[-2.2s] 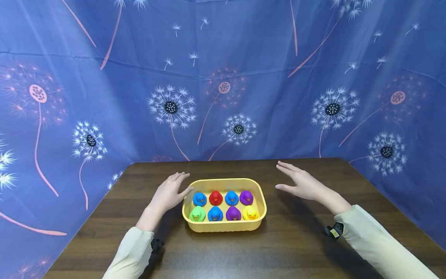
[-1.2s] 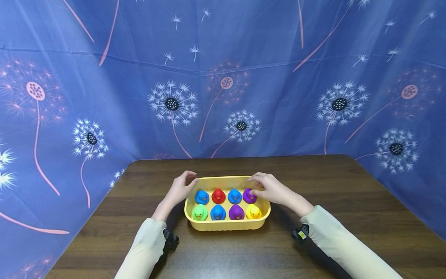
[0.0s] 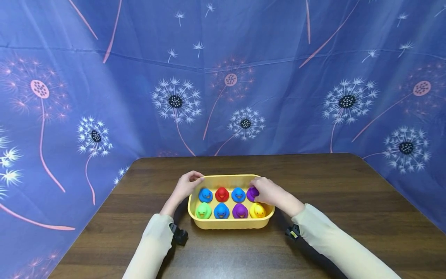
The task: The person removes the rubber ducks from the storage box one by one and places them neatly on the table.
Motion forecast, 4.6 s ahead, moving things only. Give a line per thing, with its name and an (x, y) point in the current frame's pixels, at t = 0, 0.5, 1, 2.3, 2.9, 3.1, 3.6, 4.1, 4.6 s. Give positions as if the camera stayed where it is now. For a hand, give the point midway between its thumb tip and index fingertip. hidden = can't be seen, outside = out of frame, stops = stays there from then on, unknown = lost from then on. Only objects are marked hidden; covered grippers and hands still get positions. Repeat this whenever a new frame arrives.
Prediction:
purple rubber duck: (253, 195) (253, 193) (252, 189) (273, 180) (277, 186) (277, 189) (278, 193) stops
right hand: (257, 196) (255, 196) (256, 191) (277, 180) (283, 187) (282, 191) stops

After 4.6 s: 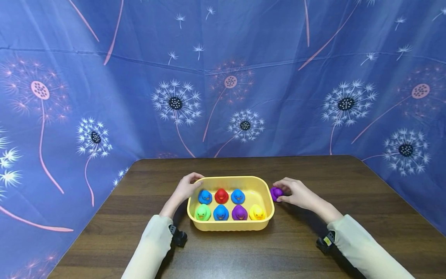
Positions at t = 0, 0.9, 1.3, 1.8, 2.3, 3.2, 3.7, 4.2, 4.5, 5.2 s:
right hand: (281, 195) (273, 183) (266, 184) (257, 186) (249, 188) (240, 196) (240, 198) (241, 199) (241, 200) (241, 195)

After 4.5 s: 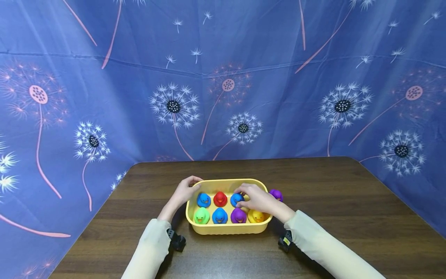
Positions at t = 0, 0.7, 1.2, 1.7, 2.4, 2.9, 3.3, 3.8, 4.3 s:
blue rubber duck: (237, 200) (238, 198) (237, 197) (241, 194) (249, 192) (256, 190) (262, 188) (267, 186) (273, 186)
right hand: (239, 202) (240, 198) (239, 197) (243, 196) (253, 194) (261, 191) (266, 189) (273, 188) (280, 187)

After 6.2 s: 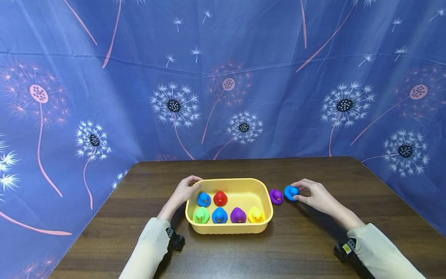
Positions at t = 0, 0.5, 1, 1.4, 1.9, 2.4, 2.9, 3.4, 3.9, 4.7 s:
right hand: (298, 194) (298, 196) (299, 197) (299, 194) (297, 190) (289, 185) (277, 183) (262, 185) (251, 187) (237, 191)

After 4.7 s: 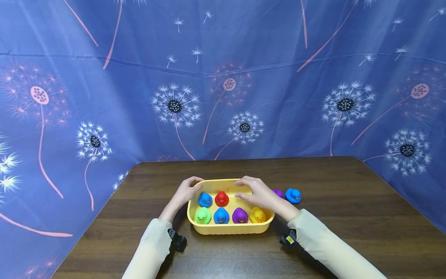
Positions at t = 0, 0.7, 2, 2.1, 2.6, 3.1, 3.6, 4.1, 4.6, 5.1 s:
red rubber duck: (222, 199) (222, 199) (222, 200) (222, 199) (225, 199) (225, 200) (226, 198) (229, 195) (235, 193) (238, 194)
right hand: (239, 192) (225, 197) (224, 200) (225, 200) (227, 200) (227, 200) (228, 198) (231, 195) (237, 193) (240, 196)

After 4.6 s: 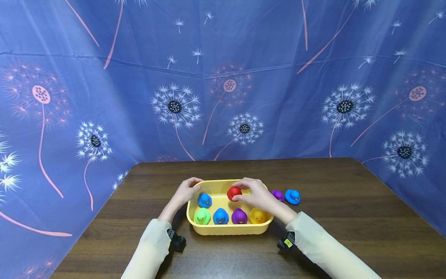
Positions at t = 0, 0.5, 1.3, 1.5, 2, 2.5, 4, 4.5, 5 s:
red rubber duck: (234, 194) (237, 195) (248, 193) (250, 191) (257, 188) (263, 188) (283, 189) (290, 190) (298, 190)
right hand: (236, 194) (239, 196) (251, 194) (253, 193) (261, 191) (268, 190) (290, 189) (298, 190) (306, 190)

